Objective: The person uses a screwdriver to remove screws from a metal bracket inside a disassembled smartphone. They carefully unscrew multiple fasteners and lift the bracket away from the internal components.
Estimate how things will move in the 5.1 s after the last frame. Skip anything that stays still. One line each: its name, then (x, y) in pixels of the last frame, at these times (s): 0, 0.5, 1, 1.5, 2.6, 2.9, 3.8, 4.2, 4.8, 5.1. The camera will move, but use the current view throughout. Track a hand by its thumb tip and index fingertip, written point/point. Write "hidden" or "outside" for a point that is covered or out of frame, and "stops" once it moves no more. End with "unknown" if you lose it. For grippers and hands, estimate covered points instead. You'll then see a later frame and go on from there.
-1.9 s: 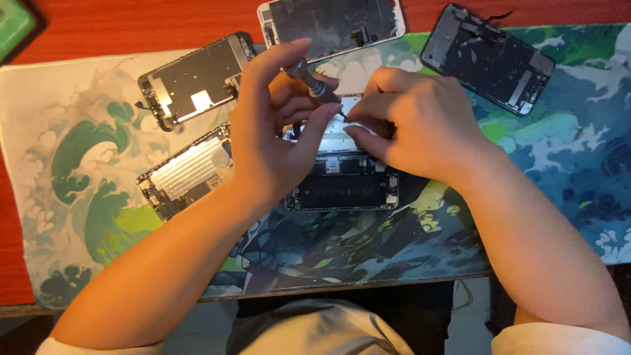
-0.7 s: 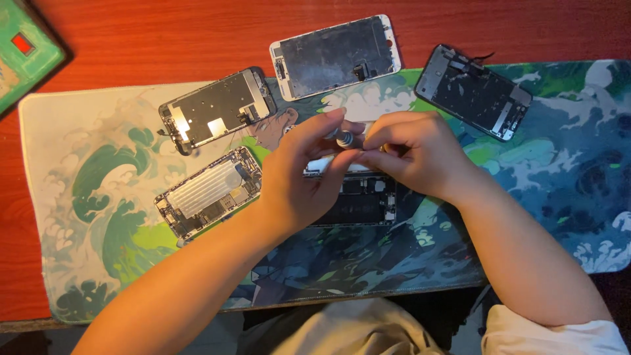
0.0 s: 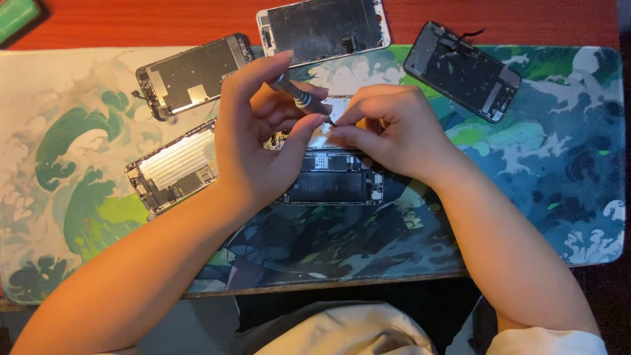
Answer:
silver precision screwdriver: (302, 99) (307, 96) (298, 94) (334, 117) (387, 147) hidden hidden hidden (319, 73) (325, 74)
left hand: (321, 119)/(288, 67) (321, 122)/(291, 71) (312, 120)/(281, 65) (346, 141)/(327, 84) (387, 162)/(401, 125) (433, 171)/(432, 164) (422, 182)/(416, 180) (404, 165)/(434, 154) (331, 84)/(315, 81) (332, 86)/(325, 71)
right hand: (328, 138)/(336, 135) (327, 137)/(337, 135) (361, 143)/(353, 107) (387, 151)/(410, 151) (398, 141)/(408, 140) (410, 146)/(409, 143) (403, 143)/(412, 142) (410, 146)/(407, 141) (365, 139)/(383, 126) (361, 130)/(371, 122)

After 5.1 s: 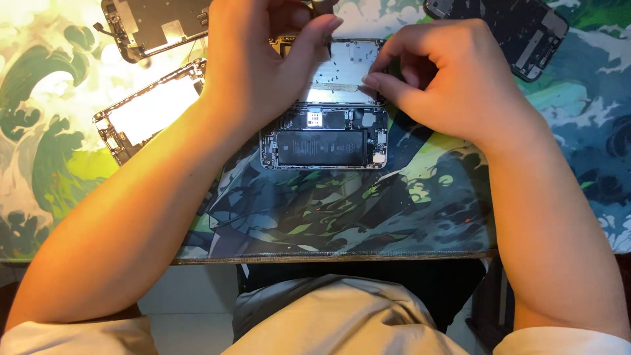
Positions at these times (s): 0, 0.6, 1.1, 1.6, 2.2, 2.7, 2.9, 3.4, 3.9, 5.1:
silver precision screwdriver: (321, 6) (336, 7) (346, 16) (352, 23) (343, 22) (395, 114) (397, 113) hidden hidden (319, 17)
left hand: (331, 23)/(321, 0) (347, 27)/outside (363, 47)/outside (361, 49)/outside (357, 51)/outside (398, 133)/(414, 76) (398, 134)/(415, 79) (414, 150)/(428, 122) (429, 151)/(417, 160) (332, 34)/(313, 22)
right hand: (365, 85)/(378, 76) (345, 84)/(355, 61) (352, 75)/(361, 68) (353, 77)/(361, 70) (398, 56)/(405, 60) (409, 104)/(428, 104) (405, 106)/(431, 104) (399, 113)/(415, 107) (397, 109)/(414, 105) (376, 101)/(400, 86)

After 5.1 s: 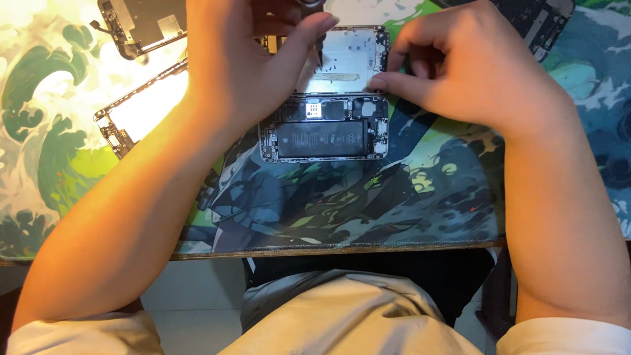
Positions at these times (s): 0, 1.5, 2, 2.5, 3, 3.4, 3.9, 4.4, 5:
silver precision screwdriver: (313, 4) (328, 1) outside (335, 4) (321, 10) (367, 69) (389, 107) stops
left hand: (327, 22)/(307, 10) (346, 26)/outside (350, 32)/outside (350, 37)/outside (320, 0)/outside (376, 92)/(373, 25) (398, 132)/(409, 71) (393, 134)/(410, 77) (392, 133)/(409, 78)
right hand: (375, 90)/(400, 74) (340, 68)/(351, 64) (349, 62)/(357, 62) (346, 75)/(348, 50) (397, 35)/(421, 64) (378, 103)/(418, 98) (398, 94)/(423, 94) (404, 97)/(436, 89) (405, 99)/(430, 91)

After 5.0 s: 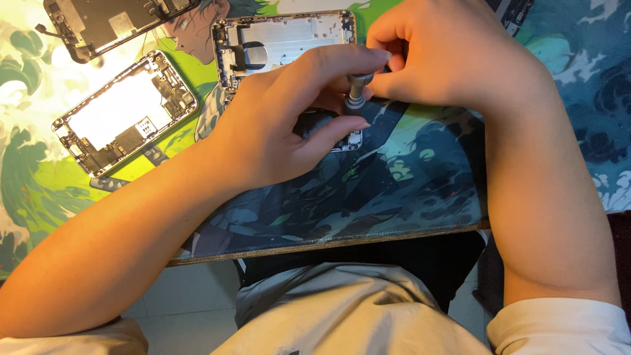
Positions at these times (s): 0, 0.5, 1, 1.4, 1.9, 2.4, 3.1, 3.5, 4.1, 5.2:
silver precision screwdriver: (356, 98) (355, 97) (355, 96) (352, 92) (349, 86) (345, 80) (297, 5) (304, 16) (305, 22) (360, 118)
left hand: (362, 122)/(371, 62) (361, 120)/(370, 58) (360, 120)/(370, 56) (371, 133)/(375, 113) (382, 151)/(373, 149) (350, 95)/(358, 42) (310, 29)/outside (318, 42)/outside (318, 45)/outside (361, 140)/(376, 90)
right hand: (379, 85)/(403, 75) (380, 83)/(407, 74) (379, 83)/(405, 76) (388, 86)/(388, 83) (367, 86)/(392, 81) (357, 86)/(392, 85) (332, 79)/(338, 54) (321, 77)/(335, 63) (329, 85)/(335, 57) (391, 91)/(402, 89)

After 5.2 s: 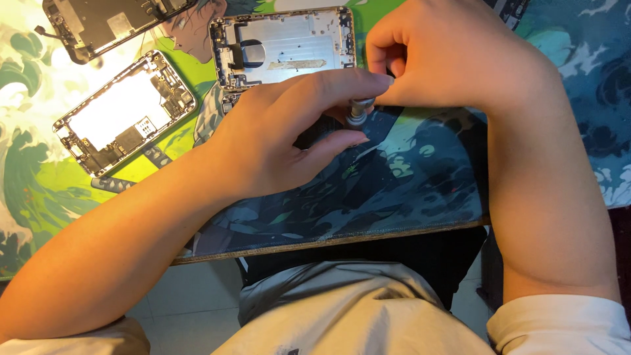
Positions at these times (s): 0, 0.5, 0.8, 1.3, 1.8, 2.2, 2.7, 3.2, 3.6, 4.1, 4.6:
silver precision screwdriver: (357, 114) hidden hidden hidden (254, 12) outside outside (286, 22) (284, 17) (316, 52) (322, 56)
left hand: (358, 137)/(372, 86) (374, 164)/(386, 149) (365, 161)/(380, 167) (364, 154)/(387, 145) outside (279, 17)/(253, 6) (285, 18)/outside (304, 41)/(271, 4) (305, 40)/(275, 21) (328, 70)/(314, 8) (334, 76)/(326, 13)
right hand: (389, 88)/(400, 85) (373, 94)/(396, 89) (367, 98)/(403, 83) (386, 87)/(389, 88) (339, 75)/(368, 66) (329, 67)/(346, 55) (314, 77)/(321, 52) (308, 66)/(318, 58) (325, 85)/(328, 58) (352, 96)/(392, 79) (352, 96)/(386, 78)

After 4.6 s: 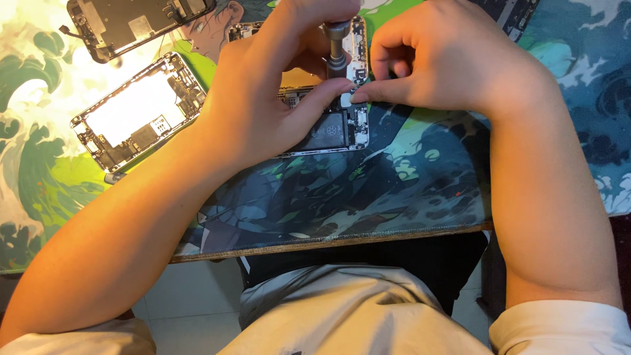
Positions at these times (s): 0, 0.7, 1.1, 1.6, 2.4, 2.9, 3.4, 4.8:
silver precision screwdriver: (337, 59) (333, 54) (327, 47) (325, 42) (339, 67) (342, 70) (339, 68) (341, 114)
left hand: (347, 79)/(344, 19) (347, 73)/(329, 3) (342, 68)/outside (340, 64)/outside (350, 85)/(348, 24) (352, 91)/(353, 27) (349, 87)/(349, 24) (365, 113)/(345, 112)
right hand: (361, 100)/(394, 83) (348, 110)/(365, 104) (342, 104)/(361, 99) (339, 98)/(364, 91) (362, 95)/(390, 85) (363, 93)/(387, 81) (360, 95)/(385, 82) unknown

